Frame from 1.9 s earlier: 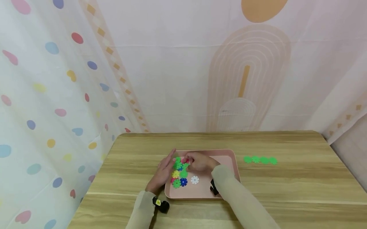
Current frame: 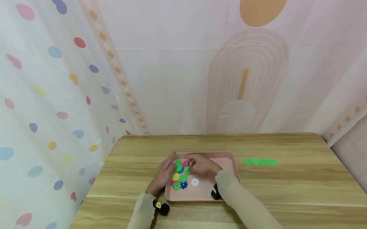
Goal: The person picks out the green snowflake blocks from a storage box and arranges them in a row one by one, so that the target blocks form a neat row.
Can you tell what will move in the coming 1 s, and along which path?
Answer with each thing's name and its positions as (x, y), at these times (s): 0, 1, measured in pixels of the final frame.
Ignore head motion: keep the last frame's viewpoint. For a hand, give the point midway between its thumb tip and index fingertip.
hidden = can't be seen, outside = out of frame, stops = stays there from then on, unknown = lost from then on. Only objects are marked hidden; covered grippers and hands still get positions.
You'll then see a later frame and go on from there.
green snowflake block: (187, 170) (200, 161)
right hand: (180, 168) (191, 159)

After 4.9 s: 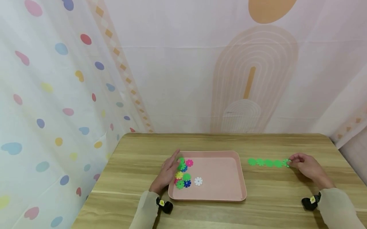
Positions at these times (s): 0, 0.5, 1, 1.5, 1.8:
right hand: (279, 161) (279, 160) (279, 159) (262, 151) (248, 149)

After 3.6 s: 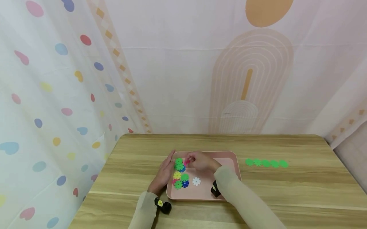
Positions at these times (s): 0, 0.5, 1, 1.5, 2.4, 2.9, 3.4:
green snowflake block: (179, 162) (179, 162) (179, 162) (179, 161) (179, 164) (181, 163) (189, 160)
right hand: (178, 164) (173, 161) (171, 162) (172, 160) (173, 163) (177, 161) (183, 158)

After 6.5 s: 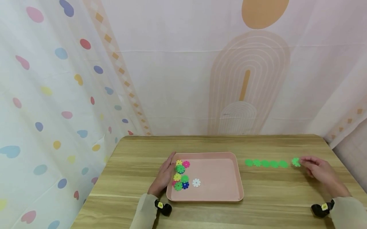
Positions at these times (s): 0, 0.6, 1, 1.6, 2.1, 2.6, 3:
right hand: (287, 160) (286, 161) (285, 161) (285, 161) (284, 161) (273, 154) (247, 149)

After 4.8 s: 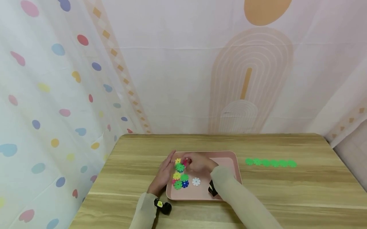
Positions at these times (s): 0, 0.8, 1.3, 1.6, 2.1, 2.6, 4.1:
green snowflake block: (180, 167) (179, 167) (180, 168) (181, 168) (181, 169) (184, 168) (212, 157)
right hand: (175, 166) (174, 167) (177, 166) (177, 166) (178, 165) (178, 165) (205, 155)

